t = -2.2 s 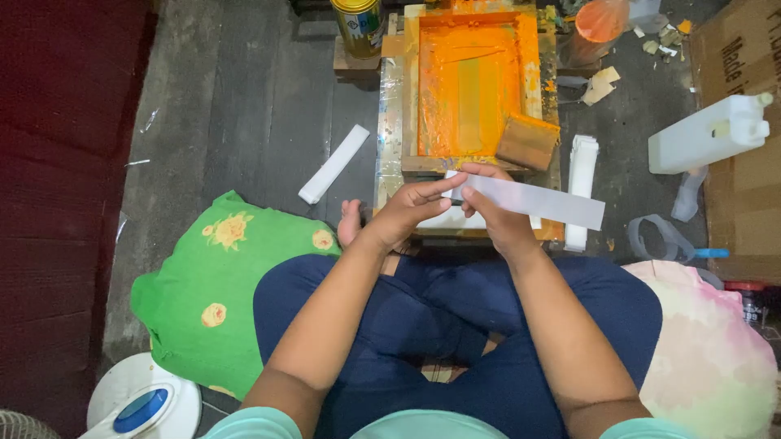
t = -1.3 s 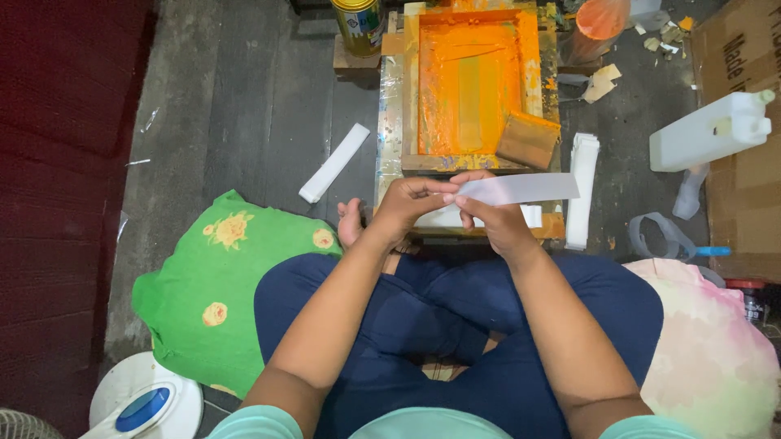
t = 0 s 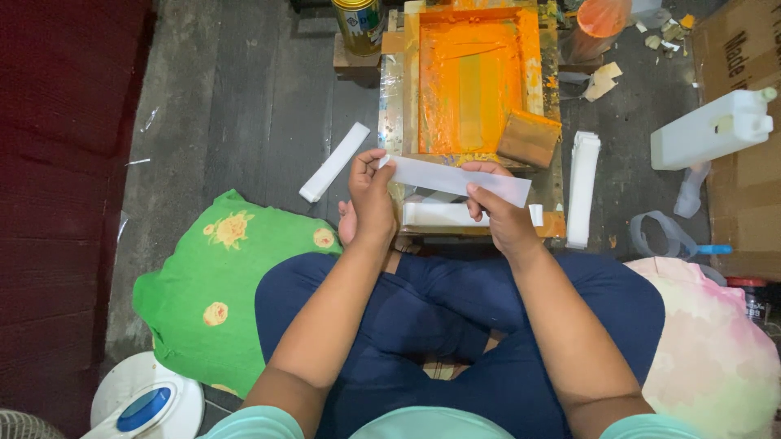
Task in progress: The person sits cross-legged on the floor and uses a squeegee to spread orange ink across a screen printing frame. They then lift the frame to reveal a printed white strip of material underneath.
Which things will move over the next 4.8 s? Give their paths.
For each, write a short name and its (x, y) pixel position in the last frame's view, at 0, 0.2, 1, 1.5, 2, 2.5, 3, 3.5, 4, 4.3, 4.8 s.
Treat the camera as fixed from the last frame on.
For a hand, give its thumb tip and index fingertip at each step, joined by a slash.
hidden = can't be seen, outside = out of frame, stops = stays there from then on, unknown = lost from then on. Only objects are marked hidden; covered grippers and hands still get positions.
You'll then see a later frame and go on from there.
translucent white strip: (455, 180) (447, 178) (426, 168) (428, 164) (428, 161) (428, 157) (406, 175) (406, 190) (410, 191) (413, 189) (413, 185)
left hand: (395, 163)/(387, 150) (387, 159)/(378, 149) (364, 147)/(350, 143) (365, 145)/(348, 137) (364, 145)/(351, 138) (371, 143)/(375, 127) (437, 177)/(441, 148) (455, 188)/(470, 178) (452, 182)/(471, 183) (459, 179)/(468, 173) (451, 172)/(467, 168)
right hand: (468, 184)/(465, 166) (470, 184)/(465, 164) (484, 175)/(476, 156) (491, 171)/(483, 160) (495, 170)/(493, 163) (498, 168)/(500, 161) (476, 175)/(480, 172) (454, 191)/(458, 195) (452, 194)/(460, 197) (459, 194)/(466, 194) (483, 183)/(486, 186)

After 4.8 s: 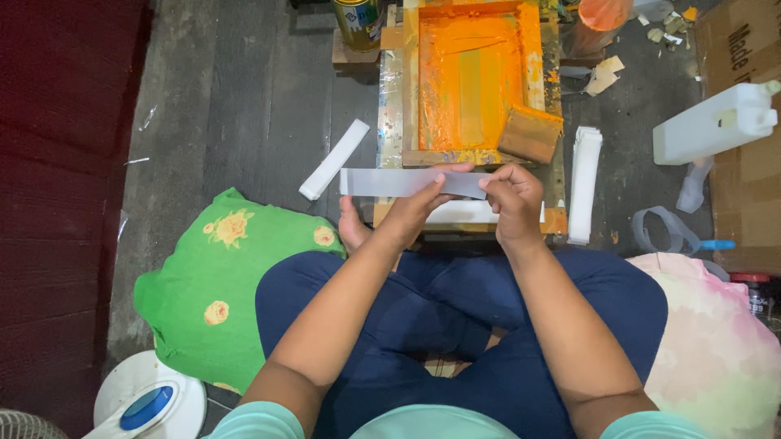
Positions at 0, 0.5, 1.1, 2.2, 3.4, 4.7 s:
translucent white strip: (412, 183) (427, 180) (454, 178) (474, 177) (481, 202) (500, 172)
left hand: (450, 170)/(467, 165) (443, 166)/(461, 163) (439, 167)/(461, 161) (426, 160)/(449, 154) (451, 173)/(453, 170) (444, 165)/(451, 161)
right hand: (483, 180)/(486, 183) (504, 175)/(507, 177) (530, 170)/(532, 174) (551, 171)/(548, 172) (459, 201)/(461, 219) (484, 180)/(482, 198)

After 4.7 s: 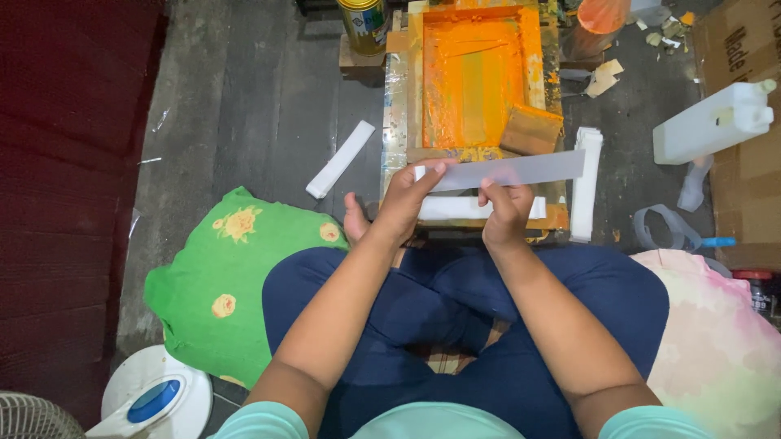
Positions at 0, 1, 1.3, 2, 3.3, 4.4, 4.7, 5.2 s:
translucent white strip: (500, 172) (482, 153) (476, 151) (474, 155) (462, 201) (456, 145) (462, 141) (477, 150)
wooden squeegee: (531, 130) (531, 130) (531, 130) (531, 130) (530, 134) (561, 54) stops
orange-inked screen printing frame: (476, 80) (476, 80) (476, 80) (476, 80) (485, 86) (496, 46) stops
left hand: (446, 164)/(452, 161) (469, 206)/(467, 203) (470, 209)/(469, 205) (471, 212)/(471, 208) (451, 216)/(449, 215) (453, 175)/(453, 165) (479, 198)/(475, 165) (492, 213)/(484, 189)
right hand: (484, 179)/(483, 197) (489, 163)/(490, 164) (485, 163)/(486, 164) (484, 163)/(485, 165) (501, 166)/(514, 120) (501, 102)/(526, 79) (502, 104)/(524, 81) (503, 108)/(526, 86)

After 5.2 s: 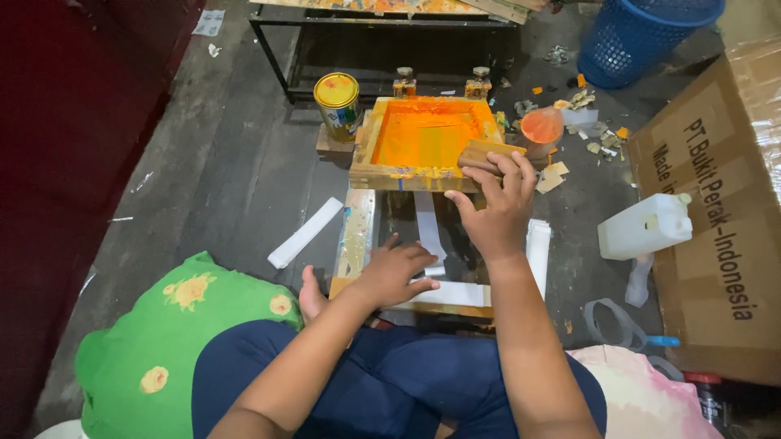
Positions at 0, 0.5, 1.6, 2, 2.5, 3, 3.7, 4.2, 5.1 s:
translucent white strip: (427, 224) (425, 222) (420, 220) (420, 219) (424, 218) (425, 210) (418, 252) stops
wooden squeegee: (488, 155) (487, 156) (487, 157) (487, 157) (489, 157) (489, 157) (488, 159) (486, 164) (480, 179)
left hand: (437, 285)/(434, 261) (443, 294)/(439, 258) (432, 280)/(426, 262) (439, 297)/(436, 256) (441, 296)/(437, 256) (442, 282)/(433, 228) (406, 233)/(383, 194) stops
right hand: (446, 190)/(464, 173) (446, 191)/(463, 174) (446, 191)/(465, 175) (446, 191)/(463, 175) (448, 192)/(465, 175) (448, 191)/(464, 176) (447, 192)/(466, 176) (448, 202)/(467, 172) (447, 223)/(455, 185)

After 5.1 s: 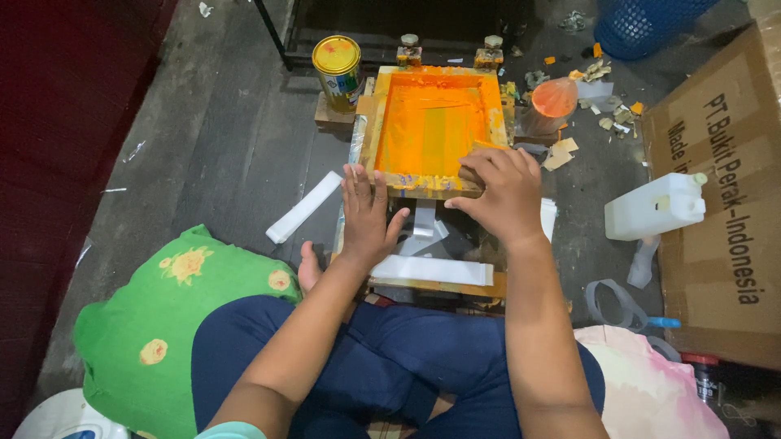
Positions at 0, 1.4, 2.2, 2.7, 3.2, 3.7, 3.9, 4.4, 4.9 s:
wooden squeegee: (488, 156) (482, 203) (476, 203) (483, 175) (444, 162) (441, 184) (429, 206) (442, 172) (435, 203)
orange-inked screen printing frame: (434, 130) (435, 152) (429, 160) (435, 155) stops
left hand: (406, 209)/(381, 170) (416, 226)/(382, 177) (407, 237)/(381, 200) (394, 217)/(381, 191) (401, 179)/(384, 153) (395, 207)/(380, 177) (395, 236)/(376, 205) (395, 213)/(380, 186) (396, 242)/(382, 207)
right hand: (452, 202)/(462, 163) (435, 231)/(456, 167) (445, 207)/(470, 176) (488, 189)/(484, 170) (446, 178)/(438, 155) (445, 196)/(439, 183) (432, 208)/(430, 201) (448, 183)/(439, 166) (447, 213)/(440, 199)

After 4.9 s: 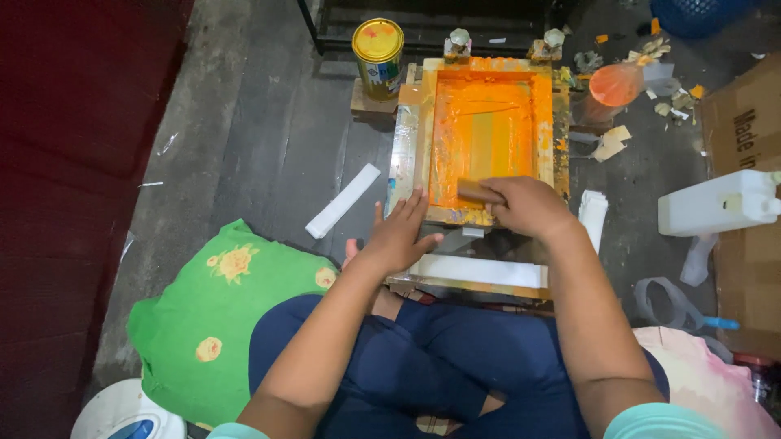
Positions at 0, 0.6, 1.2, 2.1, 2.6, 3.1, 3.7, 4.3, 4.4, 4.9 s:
wooden squeegee: (483, 193) (488, 174) (479, 200) (486, 182) (488, 178) (485, 171) (484, 183) (482, 179) (481, 189) (483, 174)
left hand: (442, 235)/(425, 196) (441, 223)/(425, 184) (439, 235)/(425, 193) (443, 211)/(427, 176) (440, 222)/(426, 187) (441, 213)/(427, 178) (439, 222)/(428, 185) stops
right hand: (497, 205)/(487, 188) (497, 189)/(488, 161) (494, 211)/(488, 199) (491, 193)/(484, 172) (497, 188)/(485, 175) (492, 188)/(481, 164) (499, 191)/(486, 180) (494, 193)/(481, 170) (493, 201)/(479, 180) (496, 185)/(482, 172)

